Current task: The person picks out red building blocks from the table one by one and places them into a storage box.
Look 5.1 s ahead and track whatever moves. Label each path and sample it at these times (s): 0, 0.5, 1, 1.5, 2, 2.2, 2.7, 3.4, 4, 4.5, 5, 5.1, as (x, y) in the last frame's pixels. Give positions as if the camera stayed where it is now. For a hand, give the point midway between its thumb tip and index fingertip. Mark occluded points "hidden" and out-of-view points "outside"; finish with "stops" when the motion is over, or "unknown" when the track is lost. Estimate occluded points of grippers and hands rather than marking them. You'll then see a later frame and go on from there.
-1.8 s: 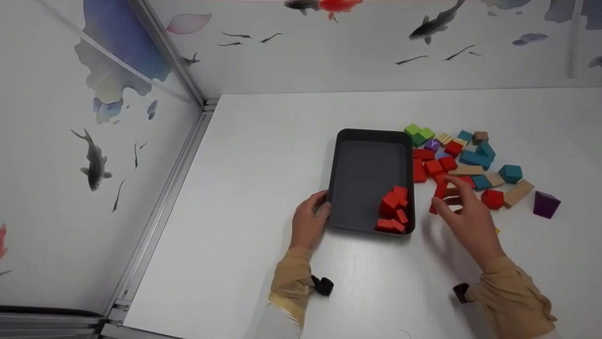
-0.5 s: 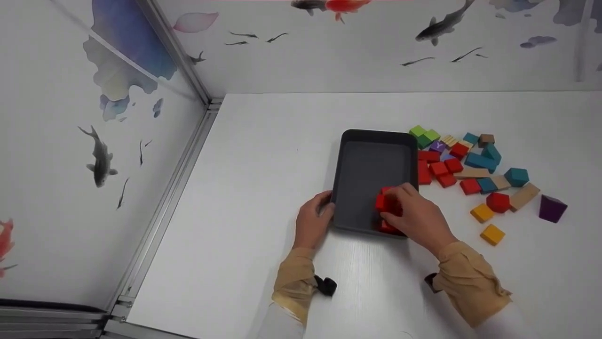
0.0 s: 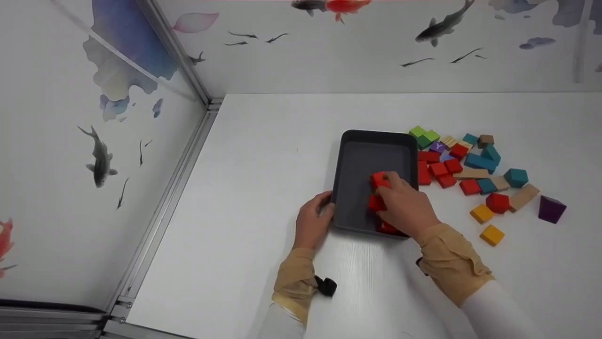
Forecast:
red pentagonal block: (498, 202) (498, 202) (498, 202) (498, 202) (498, 202) (498, 202) (498, 202) (498, 202) (491, 202) (495, 203) (487, 199) (484, 196)
right hand: (381, 207) (378, 209) (375, 210) (373, 205) (397, 202) (422, 201) (462, 205) (492, 203) (484, 209) (487, 210) (485, 200) (483, 197)

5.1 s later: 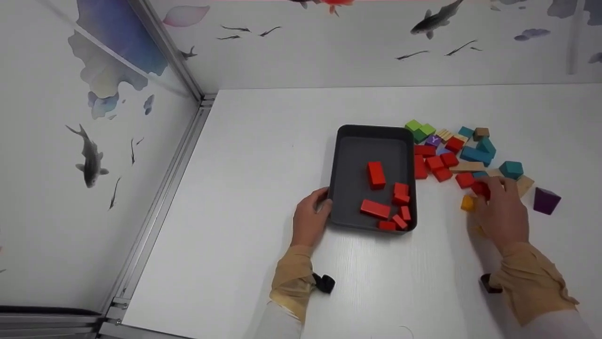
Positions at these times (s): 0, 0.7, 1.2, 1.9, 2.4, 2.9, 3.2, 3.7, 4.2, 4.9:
small red block: (387, 225) (387, 225) (387, 225) (387, 225) (387, 225) (379, 223) (377, 222) stops
red pentagonal block: (481, 189) (439, 186) (403, 191) (386, 198) (383, 200) (376, 201) (370, 199) stops
right hand: (479, 190) (438, 189) (405, 192) (387, 199) (384, 203) (377, 206) (377, 205) (377, 209) (393, 194) (419, 173)

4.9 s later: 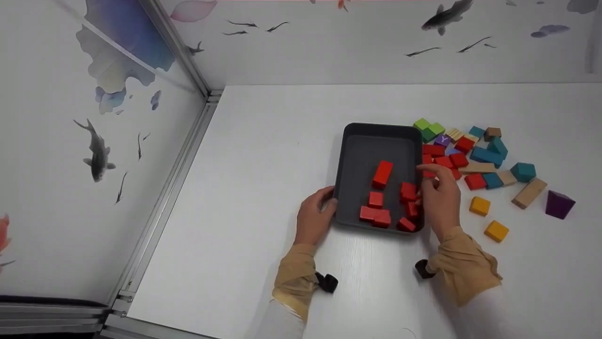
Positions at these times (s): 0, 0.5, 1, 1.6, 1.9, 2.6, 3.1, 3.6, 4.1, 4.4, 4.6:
long red block: (428, 165) (428, 165) (425, 162) (425, 165) (426, 166) (425, 172) (426, 184) (429, 189) (431, 185) (433, 180) (426, 177)
right hand: (426, 173) (432, 178) (420, 175) (421, 176) (422, 178) (424, 182) (426, 186) (427, 189) (429, 183) (430, 175) (421, 176)

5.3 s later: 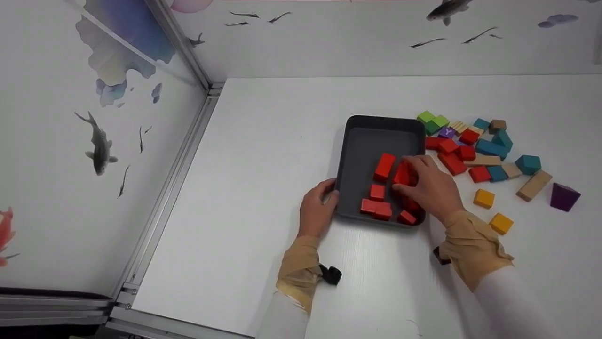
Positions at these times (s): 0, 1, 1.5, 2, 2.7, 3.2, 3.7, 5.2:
long red block: (372, 207) (372, 207) (372, 207) (367, 206) (358, 208) stops
long red block: (403, 175) (393, 190) (395, 190) (390, 191) (384, 193) stops
long red block: (452, 163) (452, 163) (452, 163) (452, 163) (452, 163) (452, 163) (447, 158) (438, 167)
right hand: (400, 175) (389, 194) (392, 191) (388, 192) (394, 186) (414, 170) (441, 168) (436, 179)

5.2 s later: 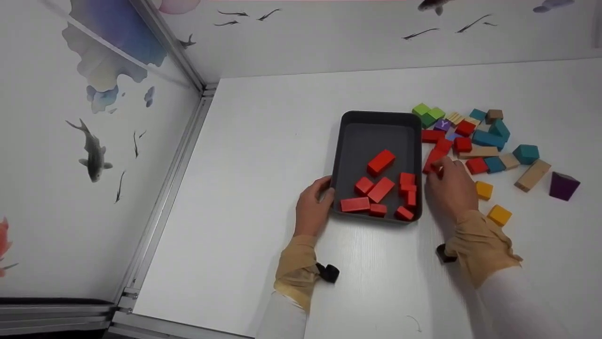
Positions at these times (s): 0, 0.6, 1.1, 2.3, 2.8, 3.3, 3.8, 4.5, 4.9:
long red block: (434, 160) (432, 160) (431, 164) (432, 174) (433, 164) (418, 166) (411, 161) stops
right hand: (433, 173) (429, 178) (427, 182) (431, 180) (430, 163) (414, 168) (405, 172) stops

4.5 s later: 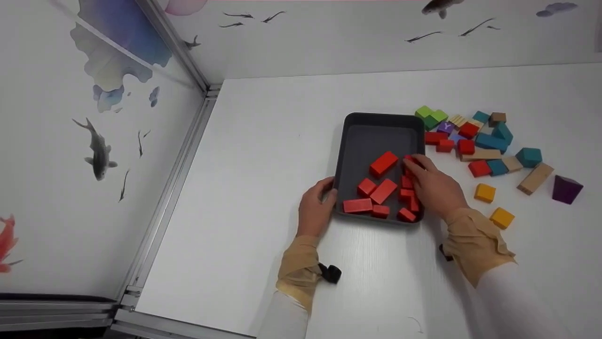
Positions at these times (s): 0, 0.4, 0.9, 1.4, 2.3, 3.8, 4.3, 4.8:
red cube block: (479, 169) (479, 169) (479, 169) (479, 169) (483, 164) (444, 174) (419, 169) (404, 174)
right hand: (410, 173) (411, 172) (410, 172) (427, 158) (466, 173) (441, 173) (420, 171) (401, 178)

